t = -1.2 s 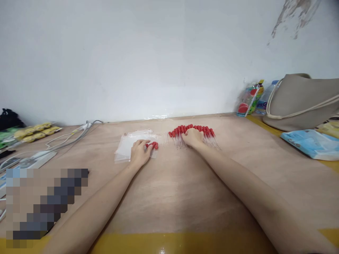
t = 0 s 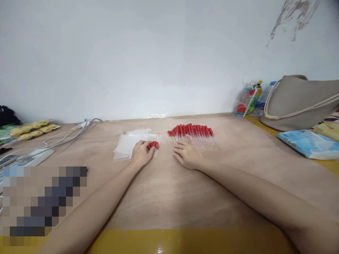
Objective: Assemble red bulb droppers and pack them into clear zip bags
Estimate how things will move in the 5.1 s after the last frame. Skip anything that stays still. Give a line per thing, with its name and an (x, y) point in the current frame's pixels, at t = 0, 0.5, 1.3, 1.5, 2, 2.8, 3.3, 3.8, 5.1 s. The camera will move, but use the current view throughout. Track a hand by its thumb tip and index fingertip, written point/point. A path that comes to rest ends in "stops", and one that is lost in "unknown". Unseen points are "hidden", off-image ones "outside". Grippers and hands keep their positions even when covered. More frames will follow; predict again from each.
red rubber bulb: (148, 147) (148, 147) (147, 142) (166, 149) (170, 154) (173, 160) (172, 162) (185, 132) hidden
clear dropper tube: hidden (176, 149) (185, 155) (182, 154) (181, 154) (182, 159) (182, 161) (191, 140) hidden
left hand: (154, 147)/(153, 143) (154, 147)/(152, 142) (152, 140)/(151, 141) (169, 151)/(164, 149) (174, 157)/(174, 154) (176, 162)/(177, 161) (177, 163)/(178, 161) (160, 146)/(159, 141) (157, 148)/(161, 146)
right hand: (174, 154)/(173, 154) (172, 153)/(177, 150) (185, 156)/(183, 157) (187, 154)/(186, 156) (188, 155)/(182, 154) (187, 158)/(184, 160) (184, 159)/(186, 164) (192, 142)/(191, 145) (181, 154)/(178, 155)

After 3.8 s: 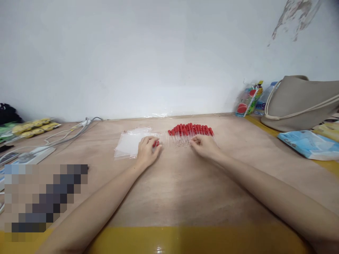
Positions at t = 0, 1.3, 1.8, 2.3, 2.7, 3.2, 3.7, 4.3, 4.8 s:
red rubber bulb: hidden hidden (167, 152) (169, 153) (170, 153) (173, 158) (173, 158) (174, 159) (174, 145)
left hand: (160, 145)/(160, 140) (157, 147)/(161, 145) (163, 153)/(168, 148) (171, 154)/(172, 152) (172, 154)/(173, 152) (176, 160)/(177, 159) (175, 160)/(178, 158) (175, 160)/(178, 158) (169, 152)/(167, 145)
right hand: (192, 142)/(191, 144) (181, 153)/(178, 155) (186, 155)/(185, 156) (187, 153)/(182, 151) (186, 155)/(182, 153) (186, 157)/(182, 157) (187, 158)/(180, 158) (181, 159)/(176, 159) (182, 149)/(182, 153)

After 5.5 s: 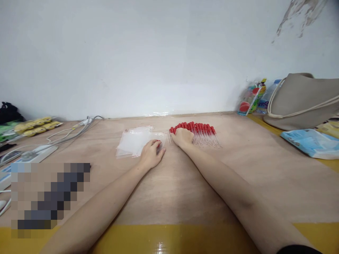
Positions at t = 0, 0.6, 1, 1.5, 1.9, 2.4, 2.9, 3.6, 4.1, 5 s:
red rubber bulb: hidden hidden (157, 144) (159, 142) (170, 153) (174, 151) (174, 152) (175, 154) (175, 157) (177, 140)
clear dropper tube: hidden hidden (193, 153) (193, 154) (192, 156) (184, 151) (182, 152) (184, 153) (185, 157) (185, 146)
left hand: (164, 149)/(163, 143) (161, 148)/(161, 143) (161, 146)/(161, 141) (158, 143)/(159, 142) (167, 155)/(172, 150) (175, 152)/(177, 152) (176, 154)/(178, 153) (177, 157)/(178, 153) (178, 160)/(179, 157) (169, 147)/(168, 139)
right hand: (172, 133)/(177, 135) (168, 153)/(167, 151) (195, 159)/(193, 154) (195, 153)/(194, 149) (196, 156)/(197, 159) (187, 152)/(181, 148) (188, 155)/(179, 153) (188, 154)/(184, 151) (190, 158)/(186, 159) (185, 146)/(188, 151)

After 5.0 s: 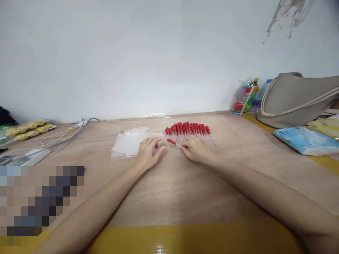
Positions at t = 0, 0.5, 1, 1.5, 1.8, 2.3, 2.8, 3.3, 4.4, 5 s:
red rubber bulb: (157, 145) (153, 146) (154, 146) (154, 146) (155, 146) (170, 153) (172, 155) (171, 159) stops
clear dropper tube: hidden hidden hidden (183, 155) (184, 155) (181, 152) (180, 155) (181, 158) (181, 161) (180, 161)
left hand: (164, 148)/(163, 140) (158, 148)/(158, 145) (158, 147)/(156, 145) (157, 146)/(156, 142) (157, 146)/(157, 146) (171, 155)/(174, 153) (173, 156)/(175, 156) (176, 161)/(176, 160) stops
right hand: (180, 146)/(183, 151) (170, 131)/(174, 136) (165, 140)/(168, 143) (189, 157)/(187, 150) (186, 155)/(184, 156) (187, 153)/(184, 153) (187, 156)/(181, 156) (187, 158)/(183, 158) (185, 161)/(184, 161) (182, 161)/(183, 162)

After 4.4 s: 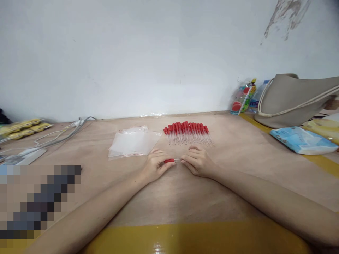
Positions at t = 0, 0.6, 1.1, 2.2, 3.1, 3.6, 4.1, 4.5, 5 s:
clear zip bag: (145, 142) (145, 142) (146, 142) (175, 156) (172, 165) (176, 163) stops
red bulb dropper: hidden hidden hidden hidden hidden hidden hidden (198, 131) (188, 156)
left hand: (175, 163)/(175, 161) (175, 162)/(176, 161) (153, 146)/(150, 140) (164, 162)/(171, 158) (166, 173)/(175, 160) (164, 173)/(170, 160) unknown
right hand: (183, 161)/(182, 161) (180, 160)/(181, 161) (189, 132)/(188, 135) (193, 159)/(189, 153) (195, 186)/(182, 172) (194, 136)/(194, 140) (186, 131)/(186, 131) (196, 129)/(198, 125) (195, 151)/(196, 149)

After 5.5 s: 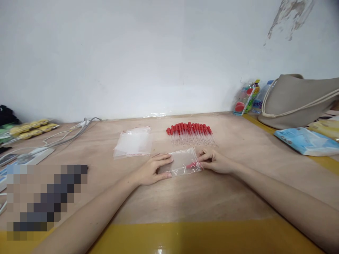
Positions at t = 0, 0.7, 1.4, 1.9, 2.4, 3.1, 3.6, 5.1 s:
red bulb dropper: hidden hidden (187, 131) (210, 142) (194, 159) (188, 163) (183, 165) (183, 165)
right hand: (198, 165)/(193, 166) (196, 144)/(197, 147) (186, 127)/(185, 124) (211, 134)/(214, 132) (201, 159)/(204, 156) (195, 161)/(197, 161) (200, 145)/(201, 145) (204, 147)/(207, 145)

